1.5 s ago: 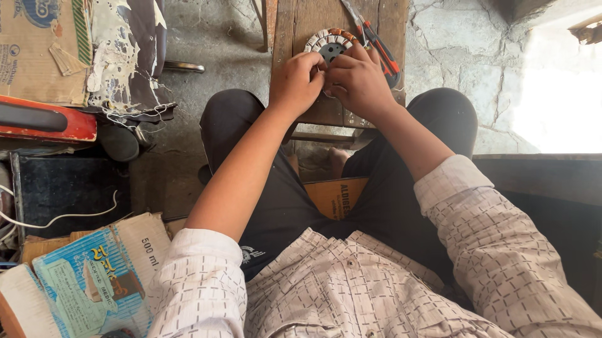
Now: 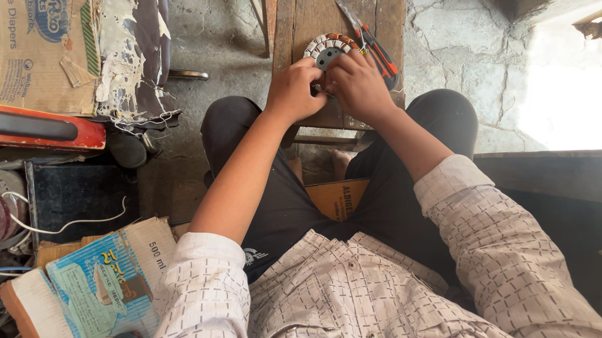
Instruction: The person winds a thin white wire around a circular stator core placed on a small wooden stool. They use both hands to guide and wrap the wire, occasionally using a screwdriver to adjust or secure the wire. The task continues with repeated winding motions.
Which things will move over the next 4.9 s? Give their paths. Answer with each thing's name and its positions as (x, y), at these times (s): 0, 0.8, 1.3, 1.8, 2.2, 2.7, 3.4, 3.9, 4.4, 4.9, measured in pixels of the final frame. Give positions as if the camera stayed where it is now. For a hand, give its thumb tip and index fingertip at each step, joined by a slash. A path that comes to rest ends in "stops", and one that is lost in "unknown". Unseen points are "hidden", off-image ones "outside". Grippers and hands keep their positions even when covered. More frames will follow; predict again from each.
thin white wire: hidden (323, 84) (328, 75) (335, 70) (332, 70) (333, 71) (327, 64) (335, 60) (320, 75) (337, 71)
left hand: (325, 91)/(319, 83) (323, 86)/(325, 81) (323, 70)/(326, 71) (332, 78)/(332, 68) (330, 70)/(329, 66) (333, 80)/(330, 77) (331, 69)/(324, 47) (330, 68)/(326, 66) (327, 64)/(322, 61) (339, 83)/(330, 73)
right hand: (332, 86)/(332, 82) (334, 81)/(335, 82) (337, 82)/(333, 67) (340, 66)/(344, 63) (333, 82)/(335, 70) (339, 69)/(339, 65) (334, 75)/(337, 72) (335, 73)/(341, 56) (326, 92)/(329, 87) (339, 68)/(344, 61)

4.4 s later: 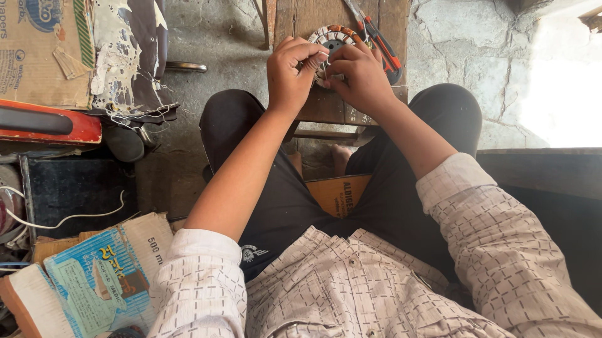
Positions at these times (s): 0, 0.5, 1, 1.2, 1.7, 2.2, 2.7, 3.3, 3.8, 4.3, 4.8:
thin white wire: (322, 66) (340, 62) (330, 57) (321, 62) (340, 54) (313, 43) (337, 53) (333, 55) (332, 64) (309, 51) (288, 34)
left hand: (329, 54)/(324, 51) (342, 74)/(332, 64) (333, 56)/(320, 58) (324, 49)/(314, 41) (338, 65)/(331, 63) (323, 42)/(307, 32) (342, 68)/(326, 67) (335, 52)/(331, 56) (330, 55)/(329, 59) (309, 42)/(296, 29) (200, 48)/(204, 43)
right hand: (328, 84)/(331, 79) (342, 58)/(347, 51) (328, 86)/(335, 77) (328, 78)/(335, 72) (339, 59)/(352, 36) (331, 71)/(335, 67) (347, 51)/(356, 49) (329, 74)/(339, 67) (335, 64)/(342, 41) (337, 58)/(348, 56) (397, 15)/(388, 29)

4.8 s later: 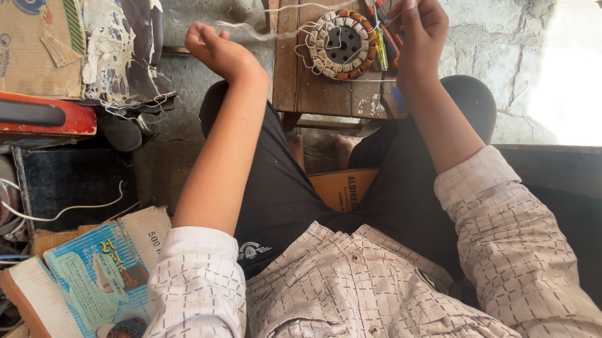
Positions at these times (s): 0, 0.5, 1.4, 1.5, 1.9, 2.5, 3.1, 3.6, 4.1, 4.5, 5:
thin white wire: (292, 19) (336, 44) (338, 48) (337, 50) (336, 53) (327, 44) (324, 38) stops
left hand: (199, 33)/(203, 27) (342, 57)/(340, 38) (339, 54)/(337, 39) (344, 59)/(335, 48) (347, 62)/(337, 53) (323, 39)/(319, 48) (322, 40)/(320, 47) (317, 33)/(315, 42) (319, 36)/(314, 41) (321, 37)/(314, 43) (317, 27)/(311, 33)
right hand: outside/(398, 13) (344, 48)/(348, 53) (349, 48)/(351, 43) (348, 49)/(350, 45) (346, 51)/(348, 49) (350, 86)/(359, 72) (341, 85)/(348, 87) (332, 81)/(340, 78) (325, 90)/(332, 84) (321, 82)/(334, 83) (318, 91)/(332, 87)

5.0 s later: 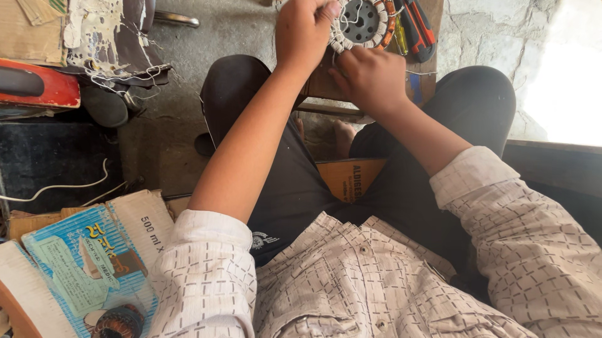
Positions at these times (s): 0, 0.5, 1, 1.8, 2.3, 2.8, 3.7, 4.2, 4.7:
thin white wire: (342, 17) (325, 21) (289, 24) (303, 18) (281, 39) (318, 40) (327, 43) (294, 37) (322, 37)
left hand: (337, 0)/(328, 6) outside/(298, 8) outside (294, 6)/(287, 6) outside (312, 42)/(313, 32) (320, 33)/(314, 28) outside (321, 45)/(314, 34)
right hand: (332, 72)/(347, 69) (348, 46)/(344, 38) (344, 47)/(345, 39) stops

